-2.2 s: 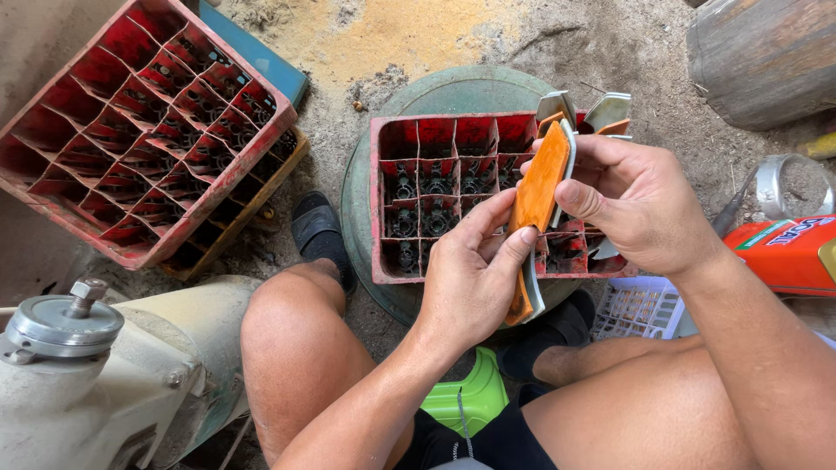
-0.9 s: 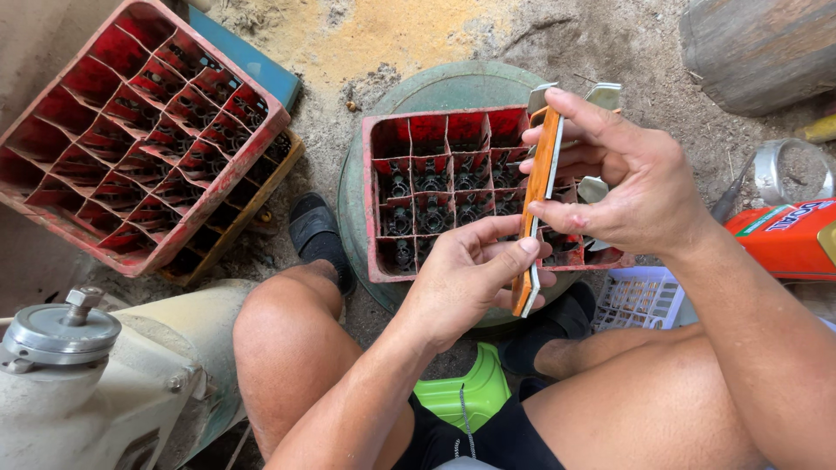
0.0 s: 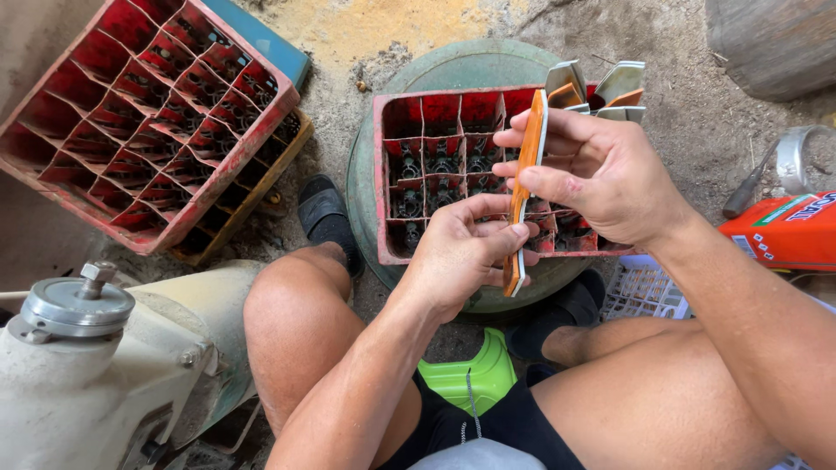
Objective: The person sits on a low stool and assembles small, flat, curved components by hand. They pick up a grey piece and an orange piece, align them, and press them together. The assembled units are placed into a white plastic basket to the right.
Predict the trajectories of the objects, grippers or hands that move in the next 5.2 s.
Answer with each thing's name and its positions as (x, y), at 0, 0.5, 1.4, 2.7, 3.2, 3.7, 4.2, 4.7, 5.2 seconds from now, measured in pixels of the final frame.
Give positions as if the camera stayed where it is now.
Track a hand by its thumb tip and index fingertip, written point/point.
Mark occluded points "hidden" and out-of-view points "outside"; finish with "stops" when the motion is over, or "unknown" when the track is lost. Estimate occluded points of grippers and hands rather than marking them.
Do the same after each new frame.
orange and grey layered curved piece: (525, 193) (550, 180) (561, 176) (630, 191) (639, 163) (539, 174) (542, 175) (543, 176) (558, 176)
grey curved flat piece: hidden hidden hidden (610, 142) (514, 153) (519, 164) (528, 167) (533, 167) (545, 171)
left hand: (525, 228)/(530, 210) (554, 234)/(553, 218) (516, 180)/(545, 234) (597, 154)/(608, 166) (518, 180)/(507, 164) (515, 197)/(507, 171) (521, 199)/(516, 172) (532, 198)/(527, 171) (538, 209)/(544, 200)
right hand: (530, 176)/(518, 123) (555, 171)/(549, 105) (696, 67)/(574, 110) (617, 195)/(623, 136) (642, 128)/(628, 87) (545, 150)/(532, 92) (548, 149)/(535, 95) (548, 142)/(536, 92) (543, 185)/(574, 49)

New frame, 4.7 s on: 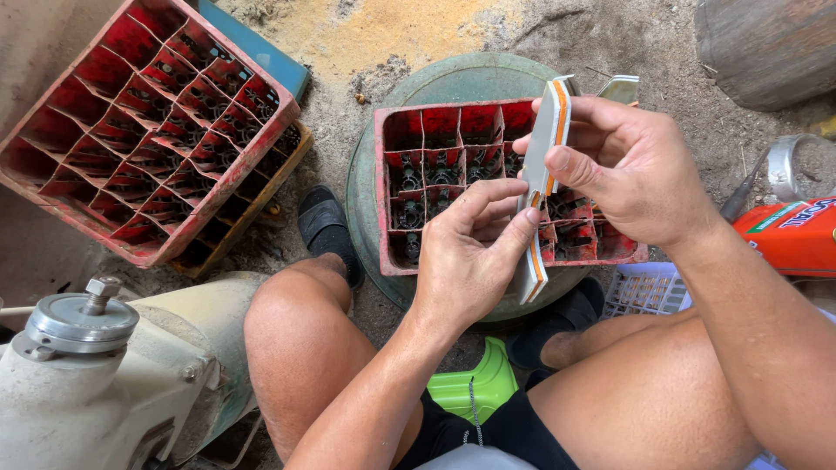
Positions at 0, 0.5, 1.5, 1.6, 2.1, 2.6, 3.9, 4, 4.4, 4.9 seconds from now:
orange and grey layered curved piece: (546, 191) (562, 191) (565, 185) (566, 185) (555, 192) (564, 197) (590, 172) (594, 167) (585, 201) outside
grey curved flat piece: (536, 183) (549, 186) (548, 178) (549, 177) (540, 184) (552, 192) (582, 168) (583, 163) (577, 197) outside
left hand: (535, 213)/(530, 186) (541, 223)/(546, 213) (552, 240)/(550, 225) (552, 237)/(551, 224) (497, 187)/(537, 232) (516, 190)/(557, 233) (527, 168)/(564, 211) (511, 167)/(556, 196) (539, 176)/(557, 247) (647, 323)/(626, 262)
right hand: (551, 159)/(538, 110) (546, 200)/(575, 70) (566, 159)/(537, 115) (569, 156)/(544, 120) (578, 145)/(524, 131) (680, 72)/(565, 126) (693, 33)/(601, 118) (752, 26)/(614, 126) (634, 37)/(584, 152) outside

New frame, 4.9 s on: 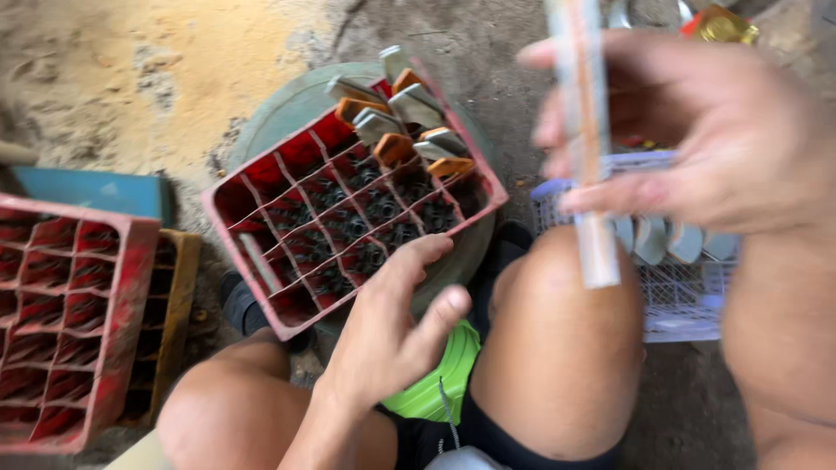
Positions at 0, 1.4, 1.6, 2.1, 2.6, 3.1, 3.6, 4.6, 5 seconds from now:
orange and grey layered curved piece: (590, 144) (680, 230) (631, 237) (631, 237) (631, 237) (631, 237) hidden hidden hidden
grey curved flat piece: (576, 144) (669, 224) (630, 237) (630, 237) (630, 237) (630, 237) hidden hidden hidden
orange curved flat piece: (451, 167) (451, 167) (451, 167) (439, 181) (445, 162) (388, 232) (293, 170) (323, 203) (327, 204)
grey curved flat piece: (436, 151) (436, 151) (436, 151) (436, 151) (437, 144) (382, 217) (236, 195) (335, 197) (339, 198)
left hand: (466, 297)/(443, 242) (494, 375)/(479, 262) (376, 320)/(345, 281) (391, 307)/(364, 280) (406, 316)/(380, 283) (391, 257)/(411, 249) (256, 209)/(251, 173) (339, 225)/(331, 182) (342, 226)/(335, 185)
right hand: (572, 212)/(532, 65) (640, 224)/(665, 197) (584, 171)/(587, 158) (456, 189)/(441, 167) (451, 164)/(449, 156) (419, 202)/(414, 190) (291, 180)/(266, 99) (308, 199)/(282, 141) (305, 201)/(284, 144)

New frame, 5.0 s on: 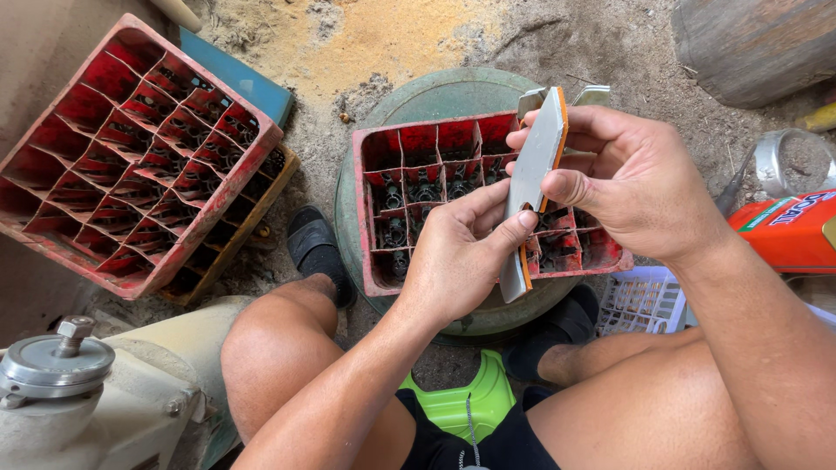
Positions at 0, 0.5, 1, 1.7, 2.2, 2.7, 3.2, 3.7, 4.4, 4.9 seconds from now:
orange curved flat piece: (545, 193) (541, 199) (553, 209) (543, 197) (542, 218) (441, 159) (422, 172) (424, 169) (461, 190) (468, 199)
grey curved flat piece: (526, 189) (529, 199) (542, 208) (532, 197) (537, 212) (432, 159) (411, 171) (413, 168) (449, 189) (459, 199)
grey curved flat piece: hidden hidden hidden hidden hidden (604, 193) (604, 193) (594, 196) (623, 212) (536, 190)
left hand: (529, 217)/(526, 176) (539, 221)/(545, 200) (547, 231)/(564, 231) (536, 223)/(548, 221) (521, 208)/(538, 265) (420, 160)/(455, 203) (388, 167)/(456, 206) (396, 163)/(459, 189) (469, 195)/(488, 193) (469, 210)/(486, 199)
right hand: (544, 182)/(528, 120) (544, 176)/(550, 81) (538, 203)/(547, 82) (546, 155)/(522, 131) (573, 43)/(558, 143) (592, 130)/(618, 135) (641, 192)/(657, 184) (606, 210)/(613, 196) (556, 204)/(524, 181) (536, 167)/(539, 85)

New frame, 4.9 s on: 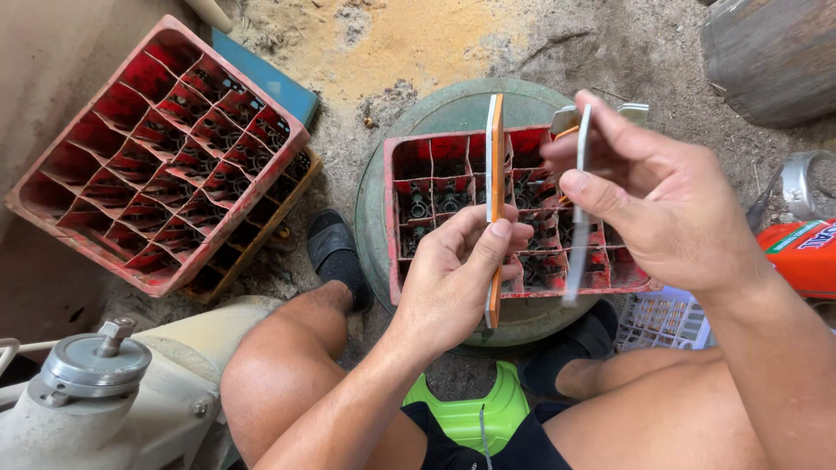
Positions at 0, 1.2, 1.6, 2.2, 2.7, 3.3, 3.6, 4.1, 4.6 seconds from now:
orange curved flat piece: (498, 209) (521, 212) (519, 213) (521, 222) (521, 217) (574, 237) (603, 219) (612, 209) (619, 190)
grey curved flat piece: (490, 209) (510, 210) (508, 211) (508, 220) (510, 214) (559, 234) (581, 213) (591, 206) (602, 189)
grey curved flat piece: (579, 206) (526, 213) (524, 214) (526, 222) (525, 216) (566, 238) (587, 221) (592, 212) (596, 191)
left hand: (505, 221)/(519, 210) (517, 230)/(520, 212) (515, 226)/(521, 212) (522, 238)/(526, 224) (517, 232)/(524, 214) (562, 268)/(569, 256) (562, 260)/(563, 248) (528, 206)/(568, 265) (553, 186)/(569, 250)
right hand: (577, 183)/(582, 100) (525, 181)/(507, 124) (520, 183)/(505, 123) (520, 179)/(502, 145) (523, 222)/(522, 100) (540, 239)/(542, 121) (644, 132)/(579, 141) (693, 13)/(604, 153) outside/(596, 106)

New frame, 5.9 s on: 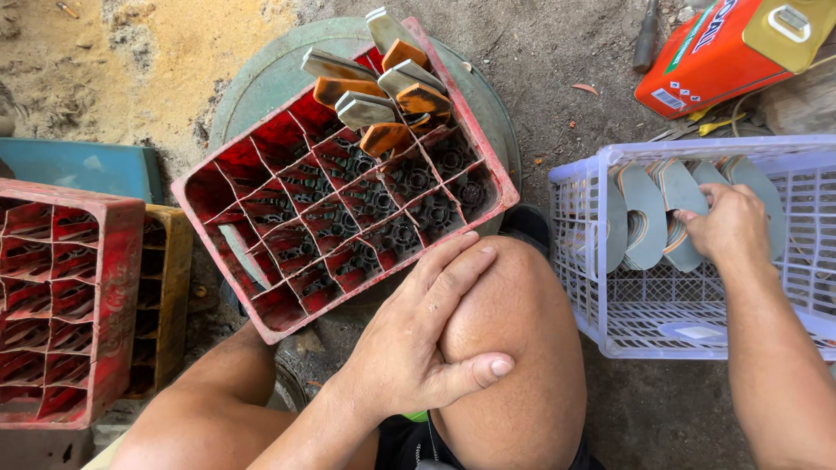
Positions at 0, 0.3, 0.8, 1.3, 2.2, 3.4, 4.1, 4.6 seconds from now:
orange curved flat piece: (682, 219) (682, 214) (656, 210) (656, 210) hidden hidden hidden hidden
grey curved flat piece: (686, 209) (687, 203) (663, 203) (663, 203) hidden hidden hidden hidden
orange curved flat piece: (384, 138) (384, 138) (384, 138) (384, 138) (389, 155) (379, 159) (320, 174) (242, 219)
grey curved flat piece: (366, 114) (366, 114) (366, 114) (366, 114) (366, 114) (362, 142) (291, 145) (199, 191)
left hand: (509, 369)/(482, 250) (506, 372)/(483, 249) (498, 372)/(470, 247) (457, 378)/(435, 350) (445, 380)/(424, 335) (412, 370)/(401, 327) (350, 342)/(336, 323) (157, 303)/(185, 267)
right hand: (677, 218)/(707, 190) (680, 212)/(709, 184) (678, 201)/(710, 158) (456, 125)/(455, 96) (378, 178)/(365, 156) (355, 182)/(346, 184) (265, 211)/(264, 199) (122, 276)/(123, 229)

